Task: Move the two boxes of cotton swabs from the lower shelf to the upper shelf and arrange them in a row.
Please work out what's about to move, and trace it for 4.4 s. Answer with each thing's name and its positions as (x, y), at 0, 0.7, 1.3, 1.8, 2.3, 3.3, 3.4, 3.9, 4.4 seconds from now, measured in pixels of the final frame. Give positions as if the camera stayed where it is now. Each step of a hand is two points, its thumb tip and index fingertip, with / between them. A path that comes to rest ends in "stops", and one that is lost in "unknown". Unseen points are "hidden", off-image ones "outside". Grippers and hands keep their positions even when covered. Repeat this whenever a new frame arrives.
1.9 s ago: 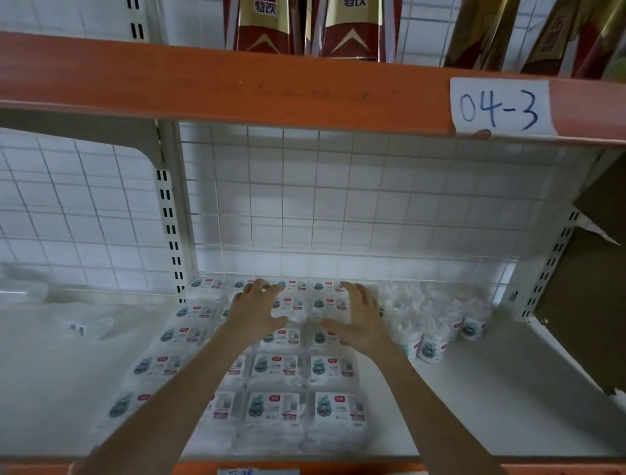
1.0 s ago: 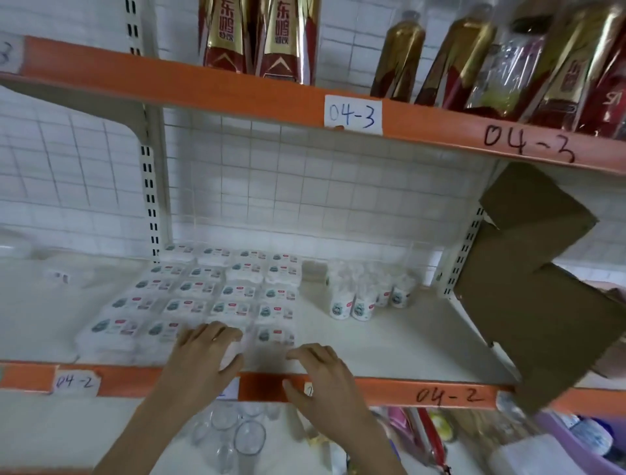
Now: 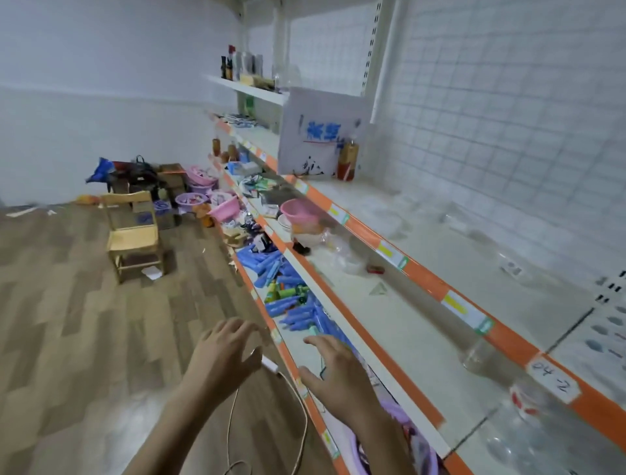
clear cotton swab box: hidden hidden (376, 207) (389, 201) (389, 200) (418, 235) (423, 251) (423, 376) (562, 404)
clear cotton swab box: hidden hidden (390, 216) (404, 214) (407, 216) (427, 265) (426, 288) outside outside
left hand: (259, 352)/(256, 342) (303, 240)/(308, 230) (371, 210)/(384, 200) (394, 193)/(395, 198) (380, 202)/(392, 204) (406, 238)/(437, 227) (408, 252)/(443, 241) (398, 369)/(456, 370) (528, 411)/(586, 398)
right hand: (297, 360)/(300, 331) (348, 242)/(351, 230) (381, 215)/(392, 208) (418, 205)/(412, 212) (395, 213)/(417, 213) (409, 263)/(445, 256) (408, 281)/(449, 277) (387, 459)/outside outside

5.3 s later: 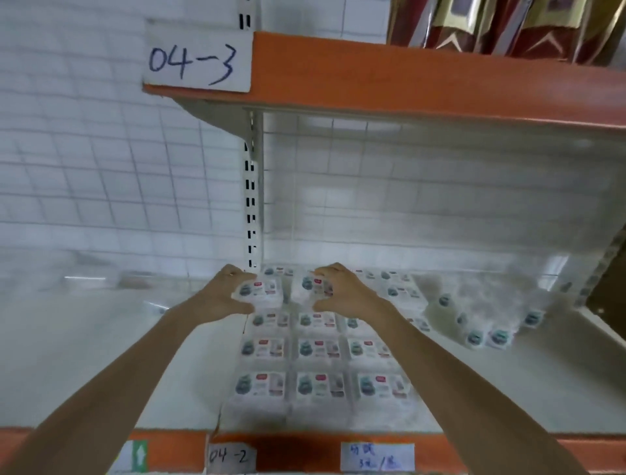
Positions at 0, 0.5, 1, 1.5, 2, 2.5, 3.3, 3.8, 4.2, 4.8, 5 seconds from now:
clear cotton swab box: (259, 292) (273, 290) stops
clear cotton swab box: (10, 270) (10, 270) (10, 270) (10, 270) (10, 270) (10, 270) (10, 270) (10, 270) (10, 270) outside outside
clear cotton swab box: (47, 265) (47, 265) (47, 265) (47, 265) (47, 265) (47, 265) (47, 265) (47, 265) (47, 265) (4, 274) outside
left hand: (255, 309)/(257, 276) (269, 303)/(268, 273) (278, 302)/(270, 273) (283, 333)/(286, 309) outside outside outside outside outside outside outside
right hand: (309, 305)/(312, 270) (320, 302)/(315, 278) (323, 299)/(317, 282) (335, 330)/(339, 315) outside outside outside outside (17, 270)/(44, 249) outside outside

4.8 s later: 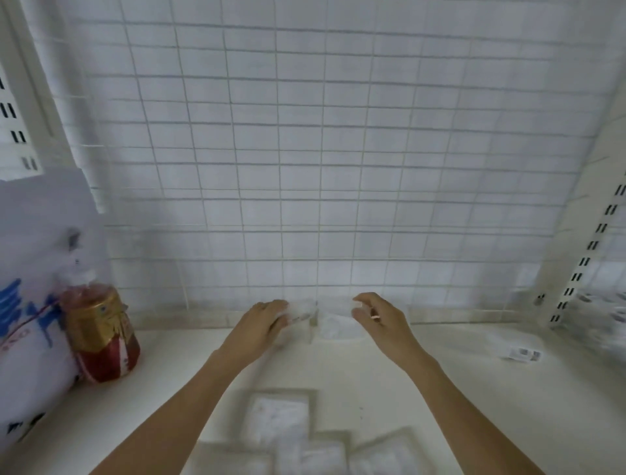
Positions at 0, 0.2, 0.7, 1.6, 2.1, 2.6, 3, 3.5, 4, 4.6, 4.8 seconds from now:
clear cotton swab box: (296, 318) (294, 340) (292, 361) outside outside outside outside outside outside outside outside
clear cotton swab box: (341, 321) (343, 345) (340, 366) outside hidden outside outside outside outside outside outside
left hand: (289, 313)/(286, 309) (277, 316)/(287, 326) (287, 389)/(287, 348) outside outside outside outside outside outside outside outside
right hand: (352, 307)/(350, 306) (361, 317)/(361, 341) (333, 394)/(348, 341) outside unknown

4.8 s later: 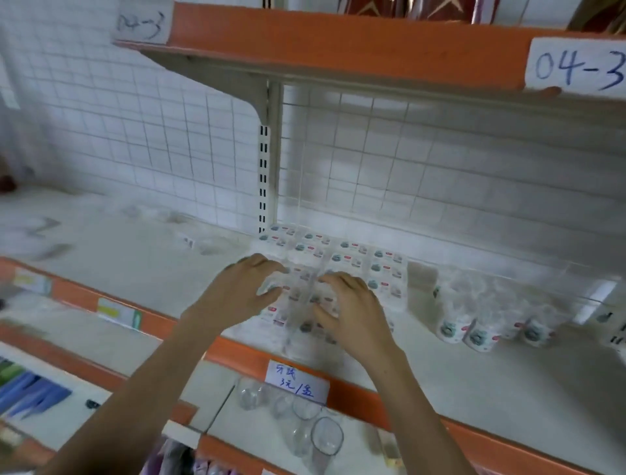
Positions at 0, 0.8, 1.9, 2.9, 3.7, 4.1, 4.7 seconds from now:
left hand: (288, 285)/(287, 268) outside outside outside outside outside outside/(18, 300)
right hand: (315, 299)/(320, 275) outside outside outside outside outside outside

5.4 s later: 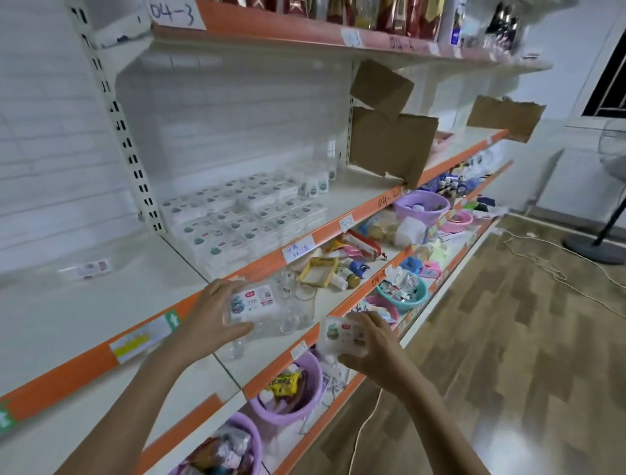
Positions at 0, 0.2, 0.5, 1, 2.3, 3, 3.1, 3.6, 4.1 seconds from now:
clear cotton swab box: (253, 303) (244, 245) (215, 196) (181, 221) (204, 217) (204, 217) (204, 217) hidden hidden
clear cotton swab box: (343, 336) (325, 273) (277, 203) (221, 205) (233, 204) (233, 204) (233, 204) hidden hidden
left hand: (254, 324)/(246, 282) (246, 261)/(238, 226) (220, 210)/(203, 180) (185, 233)/(173, 210) (223, 216)/(205, 200) (317, 340)/(292, 344) (319, 360)/(288, 367) outside outside
right hand: (336, 353)/(343, 309) (320, 288)/(323, 253) (275, 218)/(271, 191) (224, 213)/(213, 192) (264, 205)/(256, 193) (337, 314)/(318, 306) (340, 331)/(315, 327) outside outside

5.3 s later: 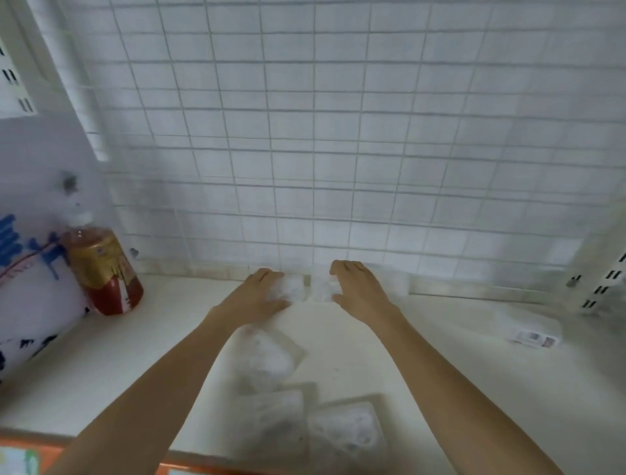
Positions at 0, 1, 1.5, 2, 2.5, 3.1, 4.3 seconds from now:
clear cotton swab box: (288, 288) (268, 325) (286, 329) outside hidden outside outside
clear cotton swab box: (327, 286) (335, 334) (396, 374) outside hidden outside outside
left hand: (289, 299)/(281, 272) (284, 336)/(289, 320) (298, 344)/(293, 324) outside unknown
right hand: (336, 289)/(333, 270) (323, 355)/(339, 312) (382, 394)/(409, 348) outside unknown

